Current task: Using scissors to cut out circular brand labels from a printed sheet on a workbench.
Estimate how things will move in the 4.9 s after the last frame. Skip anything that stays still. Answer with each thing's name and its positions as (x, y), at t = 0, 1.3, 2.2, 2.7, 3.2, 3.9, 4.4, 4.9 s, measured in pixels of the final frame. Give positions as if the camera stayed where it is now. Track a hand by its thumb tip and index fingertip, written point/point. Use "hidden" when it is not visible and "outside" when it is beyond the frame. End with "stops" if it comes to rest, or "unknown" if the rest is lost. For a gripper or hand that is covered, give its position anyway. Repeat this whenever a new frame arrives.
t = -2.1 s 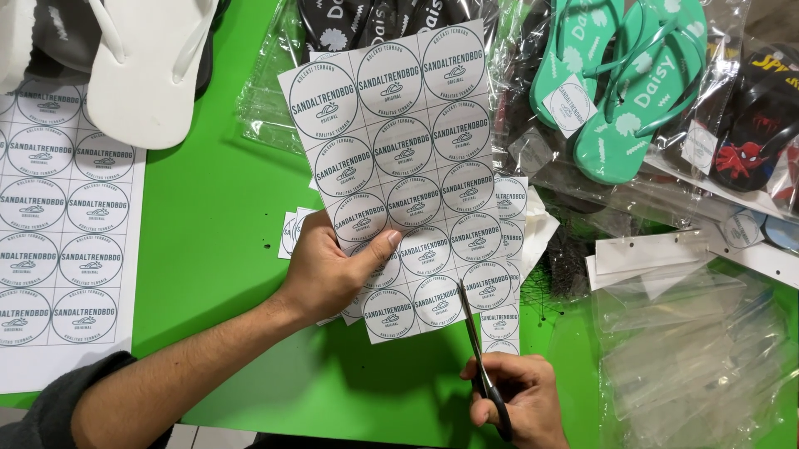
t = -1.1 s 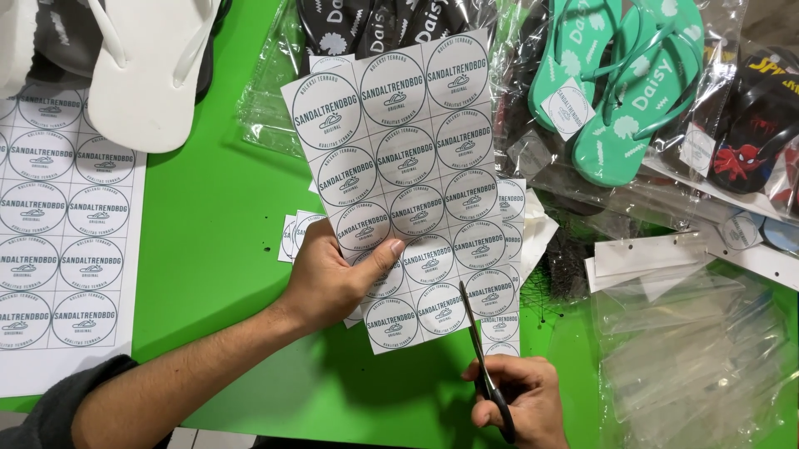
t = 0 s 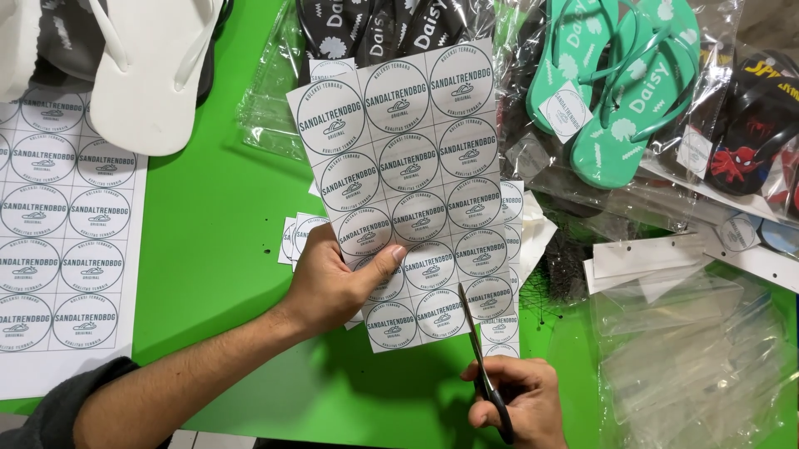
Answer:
printed label sheet: (408, 197) (410, 197) (412, 202) (415, 207) (418, 208) (419, 209) (426, 218) (425, 218)
left hand: (401, 248)/(411, 238) (409, 258)/(410, 240) (409, 259)/(412, 250) (413, 264)/(417, 253) (417, 266)/(419, 258) (416, 268)/(421, 250) (421, 273)/(424, 270) (420, 276)/(425, 262)

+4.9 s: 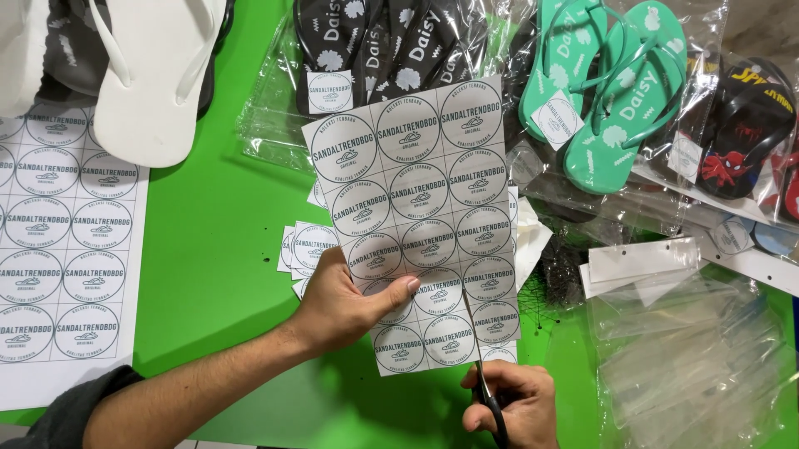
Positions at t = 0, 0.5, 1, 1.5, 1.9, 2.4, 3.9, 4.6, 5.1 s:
printed label sheet: (421, 226) (426, 234) (426, 232) (431, 239) (431, 240) (430, 241) (439, 258) stops
left hand: (416, 283)/(421, 269) (420, 289)/(422, 283) (420, 287)/(422, 281) (421, 295)/(425, 283) (422, 296)/(425, 290) (421, 295)/(425, 283) (426, 296)/(428, 284) (428, 301)/(430, 296) (428, 301)/(427, 303)

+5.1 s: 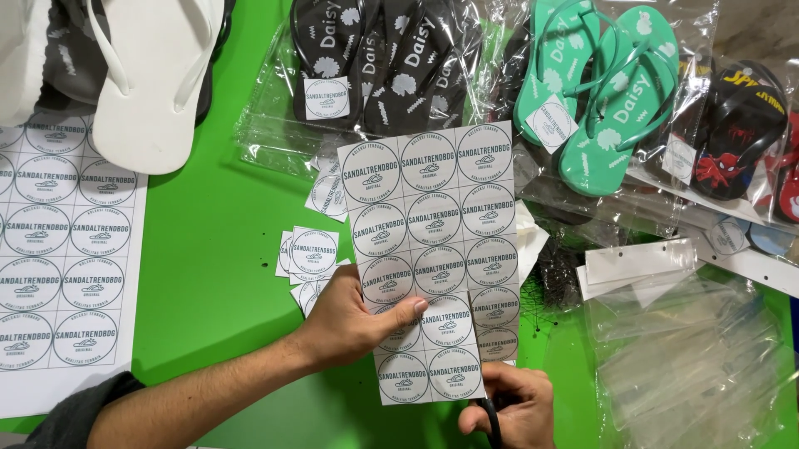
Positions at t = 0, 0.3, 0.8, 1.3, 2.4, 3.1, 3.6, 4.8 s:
printed label sheet: (438, 263) (441, 269) (443, 274) (444, 280) (446, 287) (449, 288) (447, 292) (447, 296)
left hand: (425, 305)/(424, 306) (426, 310)/(430, 300) (429, 314)/(434, 302) (431, 315)/(434, 303) (434, 326)/(441, 313) (438, 331)/(440, 314) (438, 331)/(443, 300) (425, 317)/(419, 317)
right hand: (461, 423)/(462, 379) (463, 424)/(460, 377) (463, 428)/(462, 374) (460, 406)/(463, 376) (445, 394)/(452, 369) (453, 393)/(460, 378) (451, 397)/(460, 378) (454, 391)/(460, 379)

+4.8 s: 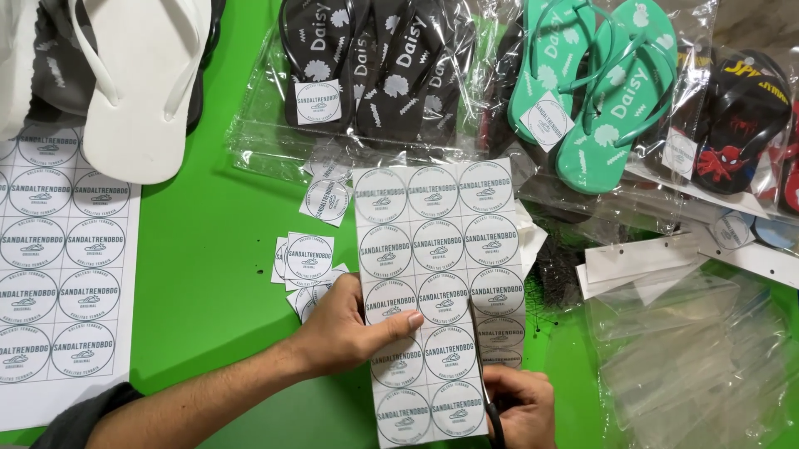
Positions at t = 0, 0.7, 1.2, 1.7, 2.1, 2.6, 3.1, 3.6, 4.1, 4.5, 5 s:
printed label sheet: (442, 299) (443, 307) (443, 308) (444, 312) (444, 313) (444, 316) (445, 320) (446, 320) (444, 319) (445, 323) (447, 327)
left hand: (420, 322)/(414, 321) (422, 324)/(433, 291) (422, 329)/(432, 299) (422, 330)/(433, 302) (421, 331)/(434, 300) (422, 335)/(435, 305) (423, 340)/(436, 310) (424, 340)/(438, 314) (418, 337)/(430, 325) (423, 324)/(427, 305) (425, 334)/(433, 301)
right hand: (452, 395)/(458, 382) (453, 395)/(458, 378) (448, 396)/(455, 376) (453, 393)/(456, 374) (452, 394)/(457, 374) (449, 394)/(459, 374) (460, 389)/(461, 381) (468, 390)/(461, 384) (461, 390)/(460, 380) (450, 396)/(462, 385) (453, 395)/(462, 384)

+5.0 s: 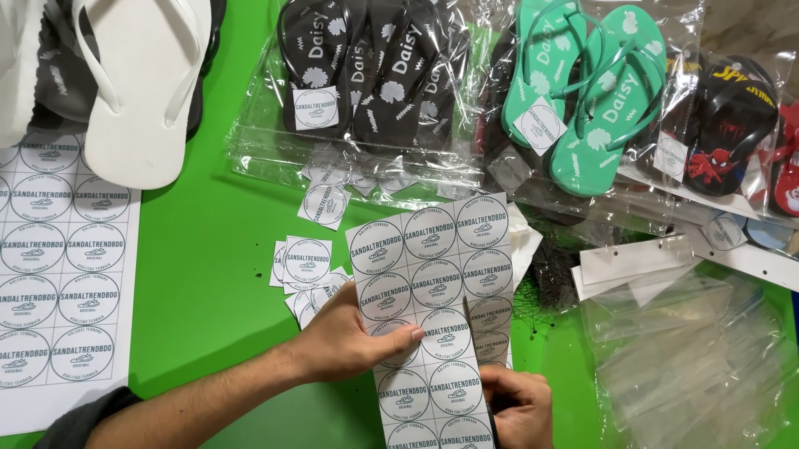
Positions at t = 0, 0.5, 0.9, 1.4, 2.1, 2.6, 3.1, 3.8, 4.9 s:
printed label sheet: (443, 328) (444, 333) (445, 333) (447, 337) (453, 339) (451, 340) (454, 342) (455, 346) (455, 349)
left hand: (421, 334)/(430, 302) (421, 341)/(432, 306) (422, 341)/(430, 304) (424, 345)/(433, 313) (421, 332)/(426, 316) (418, 331)/(426, 313) (420, 337)/(423, 331) (423, 343)/(430, 331) (424, 350)/(429, 335)
right hand: (451, 396)/(459, 385) (457, 394)/(458, 385) (457, 396)/(459, 385) (454, 394)/(459, 384) (441, 406)/(454, 379) (437, 412)/(443, 381) (461, 399)/(462, 389) (453, 399)/(459, 373) (447, 399)/(460, 377)

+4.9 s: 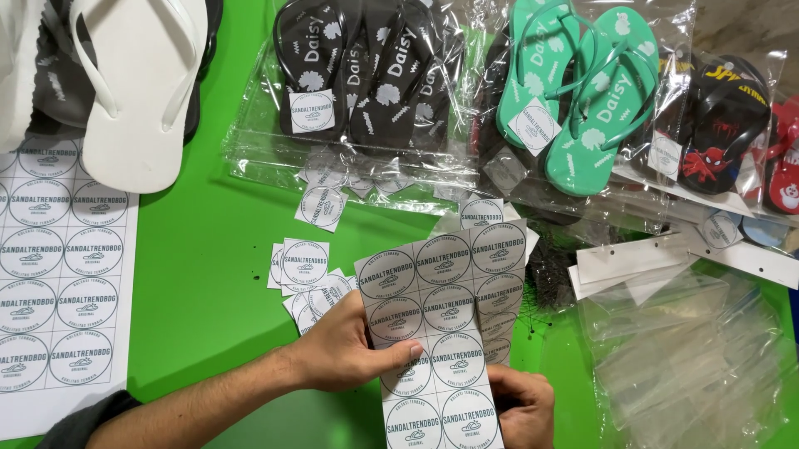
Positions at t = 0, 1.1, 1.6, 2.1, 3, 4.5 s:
left hand: (421, 350)/(426, 334) (417, 357)/(412, 357) (418, 359)/(418, 354) (418, 363)/(430, 344) (417, 371)/(428, 359) (422, 382)/(437, 360)

